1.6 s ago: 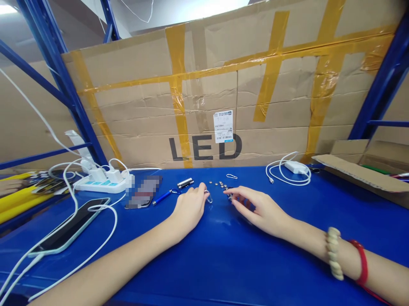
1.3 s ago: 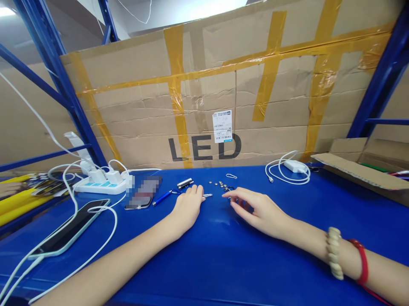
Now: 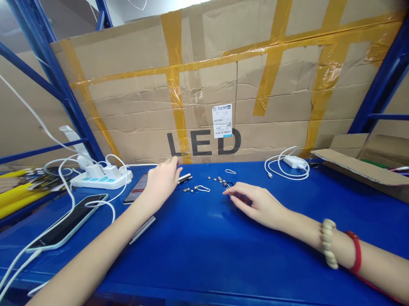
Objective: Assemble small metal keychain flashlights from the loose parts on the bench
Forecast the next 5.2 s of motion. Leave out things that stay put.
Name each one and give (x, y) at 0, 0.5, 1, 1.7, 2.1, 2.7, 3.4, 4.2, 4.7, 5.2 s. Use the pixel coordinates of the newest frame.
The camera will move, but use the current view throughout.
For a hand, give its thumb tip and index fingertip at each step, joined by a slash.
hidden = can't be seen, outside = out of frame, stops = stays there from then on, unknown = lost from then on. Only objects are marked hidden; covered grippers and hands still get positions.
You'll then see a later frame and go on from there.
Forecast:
silver flashlight tube: (142, 230) (138, 233) (178, 204) (179, 210) stops
silver carabiner clip: (203, 189) (203, 189) (203, 189) (205, 188) (224, 198) (224, 197) (223, 200) (227, 200) (228, 198) (228, 194)
silver flashlight end cap: (196, 188) (196, 188) (196, 188) hidden hidden hidden hidden hidden (223, 198) (224, 196)
left hand: (180, 168)/(177, 167) (150, 223)/(144, 216) (190, 197)/(186, 201) (198, 185)/(198, 186) (221, 193)/(221, 192) (228, 204)/(231, 205) (221, 198)/(216, 212) (223, 201)/(218, 216) (227, 204)/(223, 215) (227, 201)/(228, 203)
right hand: (233, 198)/(224, 196) (233, 197)/(224, 197) (233, 200)/(224, 199) (233, 202)/(224, 202) (226, 208)/(222, 198) (229, 198)/(218, 193) (227, 207)/(221, 204) (228, 207)/(224, 206) (229, 203)/(227, 205) (231, 199)/(225, 200)

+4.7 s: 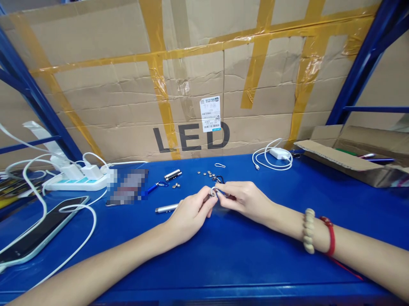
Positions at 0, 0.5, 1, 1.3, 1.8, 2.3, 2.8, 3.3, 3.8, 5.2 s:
silver carabiner clip: (216, 192) (216, 188) (216, 187) (218, 186) (212, 187) (212, 184) (214, 191) (214, 188) stops
left hand: (216, 198)/(211, 209) (215, 195)/(216, 197) (217, 194)/(217, 193) (217, 194)/(216, 199) (212, 190)/(213, 200) (209, 188)/(210, 201) (212, 194)/(209, 208) (213, 193)/(211, 210) (217, 193)/(213, 210) (218, 194)/(217, 196)
right hand: (216, 198)/(216, 200) (219, 193)/(214, 194) (219, 191)/(214, 192) (218, 192)/(221, 202) (218, 194)/(207, 188) (220, 192)/(212, 180) (216, 197)/(217, 202) (218, 193)/(217, 198) (220, 193)/(212, 188) (218, 190)/(211, 187)

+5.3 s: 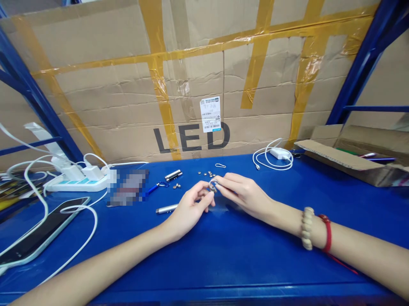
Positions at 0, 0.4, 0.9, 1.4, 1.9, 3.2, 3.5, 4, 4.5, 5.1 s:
silver flashlight tube: (167, 209) (167, 209) (167, 209) (171, 196) (175, 184) (186, 184) (189, 187) (188, 185) (190, 188) (190, 194)
silver carabiner clip: (214, 184) (214, 182) (214, 181) (216, 192) (218, 195) (217, 194) (217, 194) (218, 195) (221, 198) (220, 199)
silver flashlight end cap: (212, 189) (213, 191) (220, 197) (210, 204) stops
left hand: (216, 191)/(216, 192) (213, 189)/(214, 197) (219, 200)/(220, 205) (210, 211)/(199, 194) (184, 186)/(181, 189) (194, 188)/(193, 189) (199, 190)/(199, 191) (209, 193)/(196, 189) (216, 198)/(198, 191) (217, 200)/(202, 195)
right hand: (220, 189)/(212, 184) (220, 188)/(211, 183) (220, 185)/(211, 182) (218, 195)/(215, 193) (219, 197)/(215, 194) (220, 197)/(215, 197) (220, 197)/(215, 197) (218, 197)/(210, 189) (218, 201)/(214, 197) (218, 200)/(212, 197)

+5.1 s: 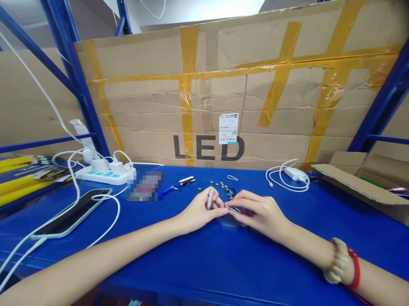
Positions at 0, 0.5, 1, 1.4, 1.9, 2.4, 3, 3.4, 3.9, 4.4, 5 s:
silver flashlight tube: (210, 199) (207, 202) (219, 204) (220, 204) (218, 205) (213, 193) (193, 182) (204, 190) (204, 191) (213, 199) (225, 207)
small button battery: hidden hidden hidden hidden hidden hidden (207, 199) hidden hidden hidden (227, 207)
left hand: (232, 209)/(216, 202) (212, 180)/(212, 193) (230, 206)/(231, 209) (229, 206)/(230, 212) (228, 206)/(231, 211) (219, 194)/(219, 202) (197, 188)/(198, 184) (210, 197)/(206, 195) (222, 198)/(210, 193) (236, 211)/(217, 202) (227, 210)/(227, 216)
right hand: (232, 210)/(226, 206) (232, 207)/(229, 205) (233, 204)/(229, 203) (235, 204)/(229, 201) (233, 209)/(227, 205) (239, 204)/(232, 202) (237, 209)/(230, 209) (237, 209)/(229, 208) (232, 210)/(225, 204) (231, 216)/(226, 215) (237, 208)/(231, 205)

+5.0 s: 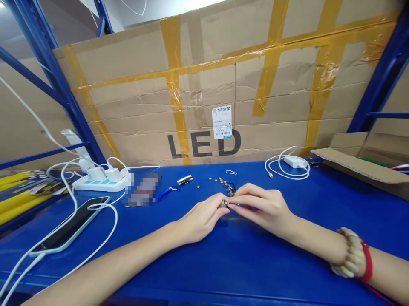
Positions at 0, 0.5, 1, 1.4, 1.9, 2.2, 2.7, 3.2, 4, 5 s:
silver flashlight tube: (223, 204) (216, 196) (201, 189) (204, 189) (214, 201) (212, 201) (200, 189) stops
small button battery: (198, 187) (198, 187) hidden hidden hidden hidden (210, 221) (209, 230) (211, 238) (215, 256)
left hand: (226, 206)/(226, 213) (221, 197)/(219, 204) (202, 194)/(204, 192) (205, 196)/(209, 192) (229, 210)/(224, 203) (231, 214)/(224, 200) (211, 185)/(207, 191) (211, 189)/(208, 191) stops
right hand: (235, 204)/(228, 202) (234, 204)/(226, 200) (235, 205)/(226, 203) (233, 205)/(226, 203) (230, 211)/(225, 208) (229, 211)/(225, 210) (227, 240)/(211, 220) (227, 248)/(207, 225) (228, 253)/(208, 234) (229, 269)/(211, 253)

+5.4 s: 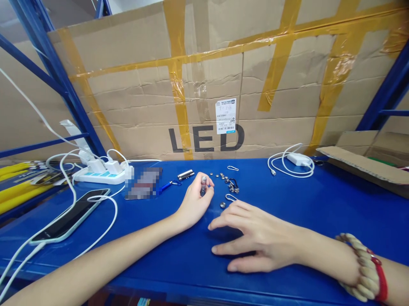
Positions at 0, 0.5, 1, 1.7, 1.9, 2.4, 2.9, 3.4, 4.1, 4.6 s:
silver flashlight tube: (203, 185) (206, 187) (206, 189) (206, 189) (206, 188) (206, 188) (207, 188) (216, 202) (218, 204) (210, 192)
small button battery: (220, 246) (225, 240) (230, 235) (223, 226) (224, 226) (227, 228) (226, 227) (228, 205) hidden hidden
left hand: (213, 186)/(212, 186) (215, 189)/(215, 190) (216, 189)/(214, 192) (216, 190)/(213, 192) (216, 190)/(214, 192) (216, 189)/(213, 192) (217, 189)/(213, 193) (228, 205)/(219, 211) (226, 207)/(227, 210) (216, 192)/(216, 196)
right hand: (231, 270)/(213, 254) (227, 247)/(222, 241) (230, 250)/(227, 237) (226, 235)/(220, 226) (225, 235)/(224, 232) (226, 237)/(224, 229) (225, 233)/(225, 227) (231, 210)/(229, 203) (231, 208)/(226, 199) (228, 206)/(218, 201)

